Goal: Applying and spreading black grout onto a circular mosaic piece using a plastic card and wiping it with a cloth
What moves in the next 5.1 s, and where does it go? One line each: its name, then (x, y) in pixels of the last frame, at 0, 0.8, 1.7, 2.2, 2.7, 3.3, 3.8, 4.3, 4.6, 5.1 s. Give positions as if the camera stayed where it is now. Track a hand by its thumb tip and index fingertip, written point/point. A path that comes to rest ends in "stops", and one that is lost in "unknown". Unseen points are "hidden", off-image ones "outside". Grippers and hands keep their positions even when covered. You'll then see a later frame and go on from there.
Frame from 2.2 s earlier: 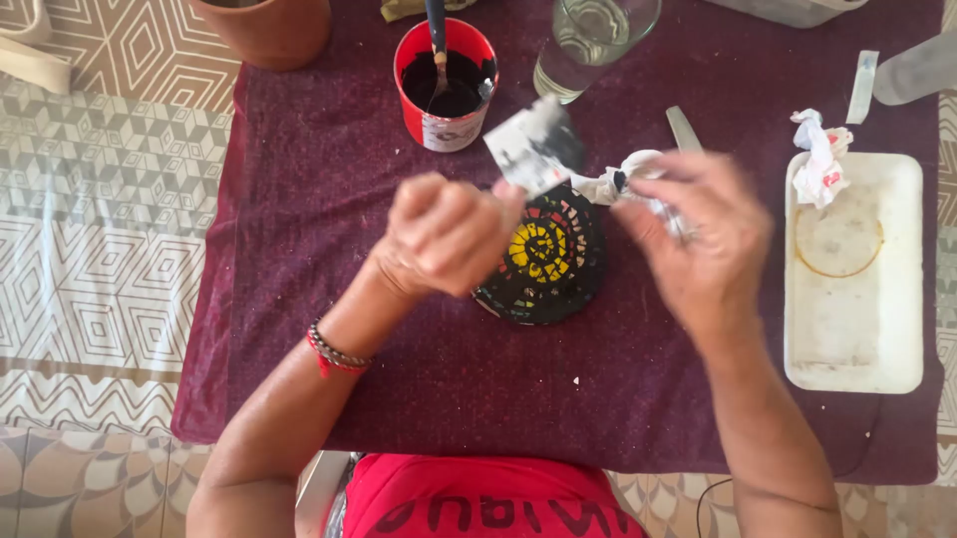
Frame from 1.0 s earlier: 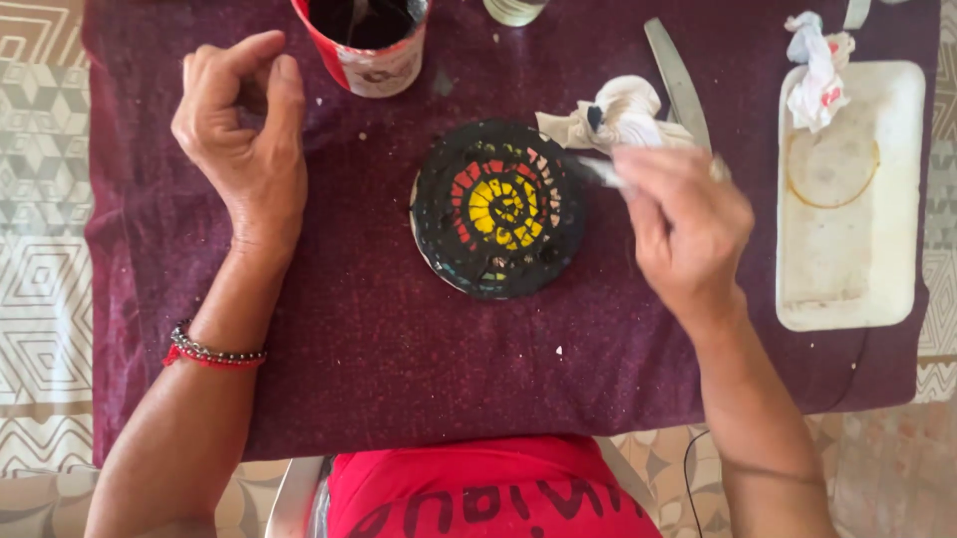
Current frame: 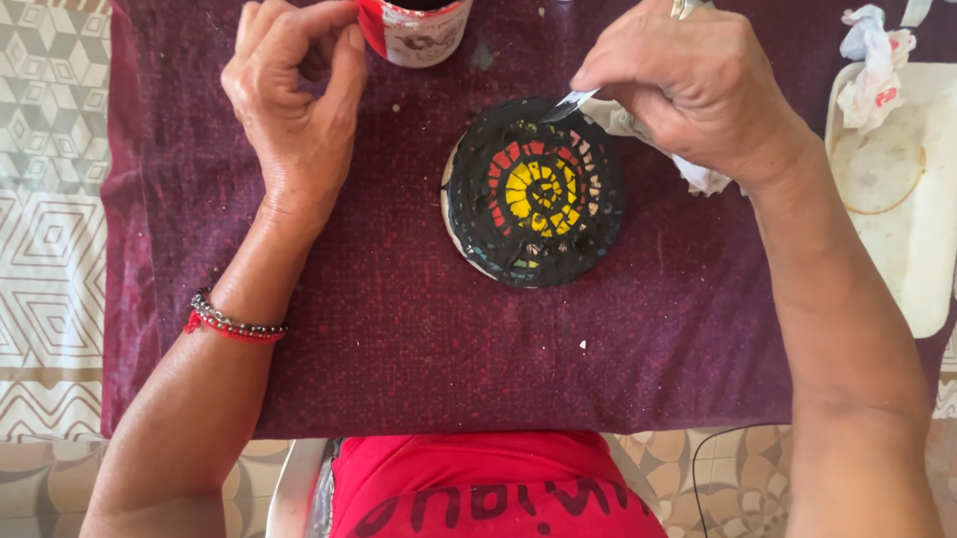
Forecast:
grout-smeared plastic card: (570, 105) (578, 117) (601, 120) (613, 141) (625, 161) (633, 171) (618, 153) (624, 158) (617, 132) (636, 170)
right hand: (604, 63)/(578, 86) (622, 68)/(584, 106) (626, 83)/(610, 108) (650, 110)/(622, 132) (668, 147)/(636, 155) (663, 156)/(647, 159) (664, 134)/(632, 145) (660, 145)/(638, 148) (651, 116)/(630, 119) (671, 160)/(646, 161)

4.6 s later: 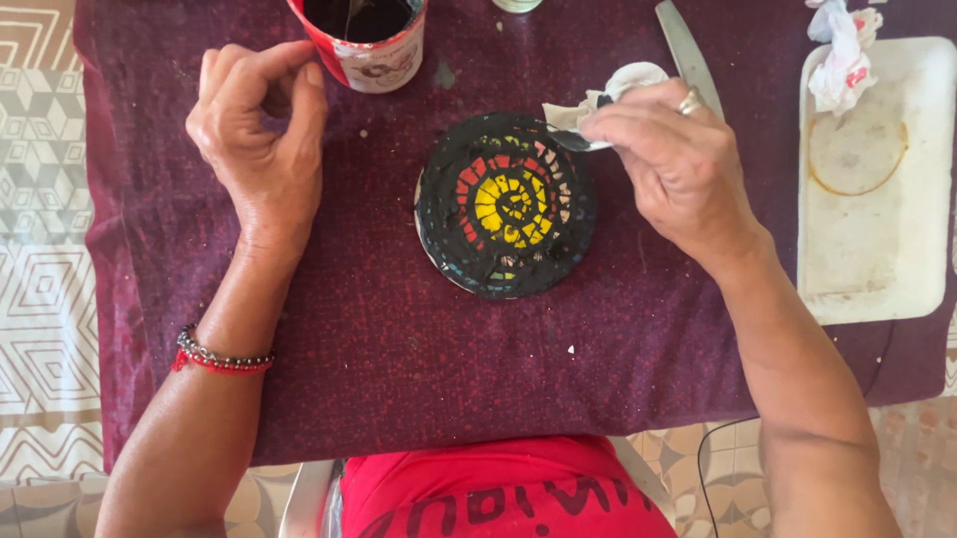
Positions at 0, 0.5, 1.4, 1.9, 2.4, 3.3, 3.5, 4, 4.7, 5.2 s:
grout-smeared plastic card: (577, 140) (601, 176) (592, 254) (625, 237) (630, 225) (616, 243) (619, 242) (624, 238) (606, 267) (618, 235)
right hand: (610, 122)/(588, 127) (634, 163)/(609, 166) (608, 260)/(605, 247) (629, 257)/(652, 223) (638, 237)/(658, 201) (619, 258)/(641, 225) (623, 255)/(644, 224) (628, 252)/(651, 218) (606, 280)/(636, 259) (616, 250)/(650, 228)

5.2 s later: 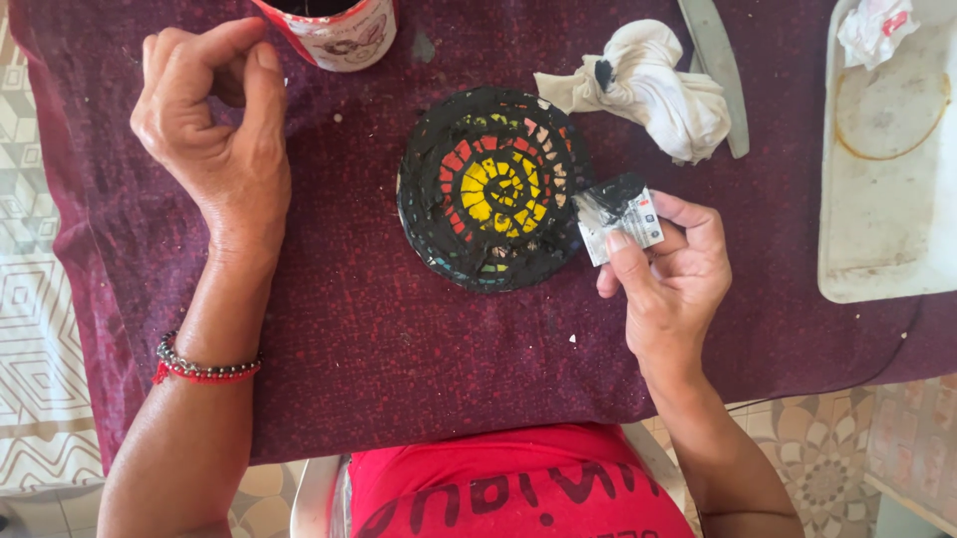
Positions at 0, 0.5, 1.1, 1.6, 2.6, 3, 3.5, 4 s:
grout-smeared plastic card: (616, 218) (615, 218) (614, 220) (610, 209) (605, 261) (575, 279) (560, 279) (557, 272)
right hand: (614, 235)/(652, 210) (612, 233)/(645, 202) (607, 238)/(640, 205) (606, 226)/(637, 192) (601, 276)/(639, 250) (568, 295)/(615, 278) (551, 293)/(598, 281) (548, 285)/(594, 273)

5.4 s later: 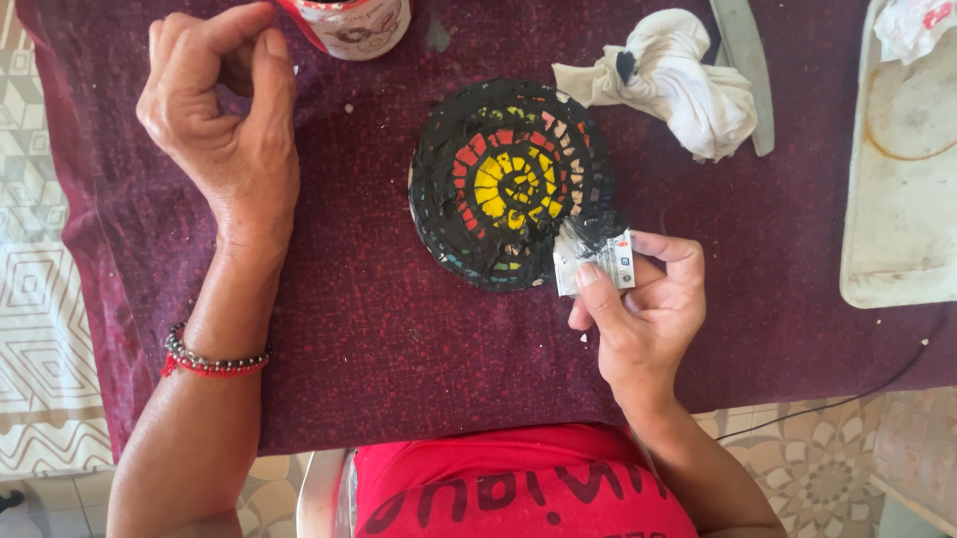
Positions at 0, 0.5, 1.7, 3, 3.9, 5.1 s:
grout-smeared plastic card: (594, 254) (570, 269) (603, 242) (441, 80) (528, 272) (549, 263)
red cup of black grout with a spoon: (347, 19) (347, 19) (347, 19) outside (380, 24) (385, 31)
left hand: (266, 28)/(270, 17) (262, 27)/(272, 16) (343, 43)/outside (436, 84)/outside (445, 82)/outside (444, 85)/(315, 2)
right hand: (587, 269)/(633, 250) (564, 281)/(606, 268) (595, 262)/(650, 219) (466, 68)/(457, 84) (526, 285)/(551, 274) (545, 266)/(569, 268)

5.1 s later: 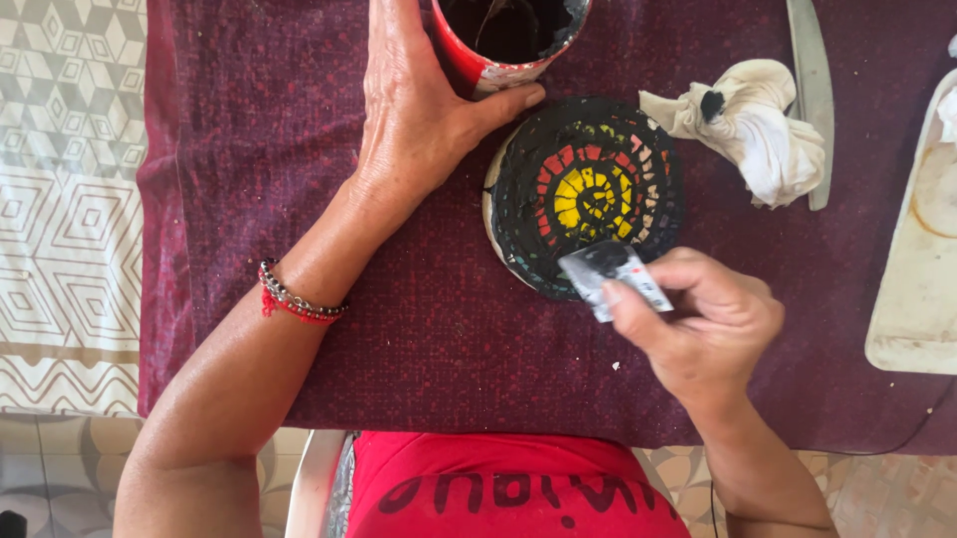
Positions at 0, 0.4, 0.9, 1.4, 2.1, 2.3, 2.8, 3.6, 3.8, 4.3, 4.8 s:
grout-smeared plastic card: (613, 278) (613, 269) (616, 270) (618, 252) (578, 234) (579, 235) (555, 229) (631, 200) (658, 225) (633, 280) (625, 296)
right hand: (609, 280)/(632, 286) (613, 270)/(636, 272) (611, 275)/(635, 277) (619, 256)/(640, 251) (578, 237)/(598, 241) (578, 240)/(602, 248) (557, 235)/(577, 239) (629, 200)/(646, 203) (660, 228)/(679, 232) (629, 283)/(649, 284) (618, 301)/(641, 300)

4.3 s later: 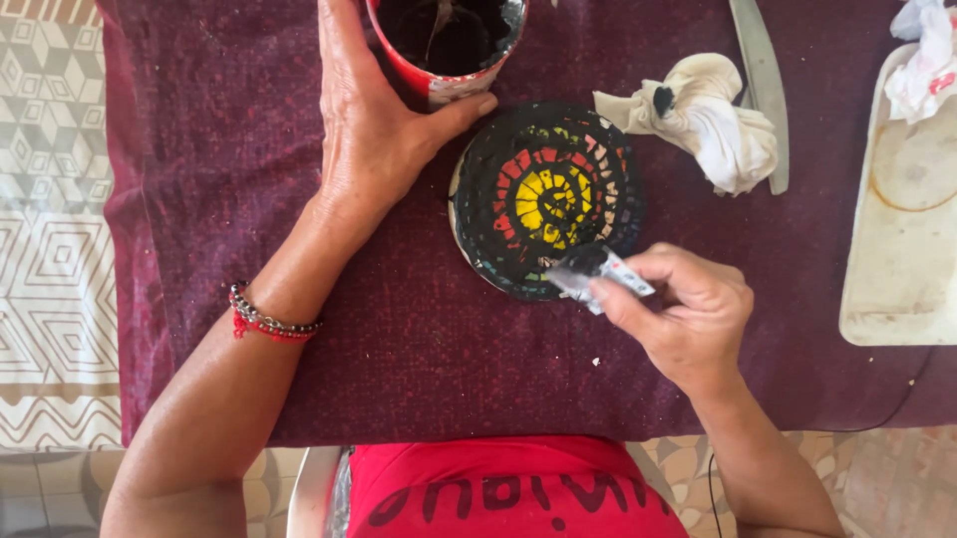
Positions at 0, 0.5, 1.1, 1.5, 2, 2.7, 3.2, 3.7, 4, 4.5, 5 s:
grout-smeared plastic card: (598, 276) (591, 292) (573, 279) (599, 259) (585, 264) (575, 261) (569, 266) (602, 304) (615, 299) (611, 297) (623, 301)
left hand: (491, 102)/outside (490, 101)/outside (488, 99)/outside (487, 100)/outside (491, 100)/outside (482, 93)/outside (515, 135)/outside (369, 38)/(243, 22) (347, 34)/(229, 0) (333, 16)/outside (334, 14)/outside
right hand: (594, 279)/(614, 279) (584, 298)/(606, 296) (567, 282)/(592, 286) (599, 261)/(619, 268) (585, 262)/(602, 273) (572, 262)/(589, 267) (564, 267)/(586, 265) (624, 307)/(619, 312) (633, 300)/(629, 305) (633, 304)/(628, 304) (641, 299)/(635, 303)

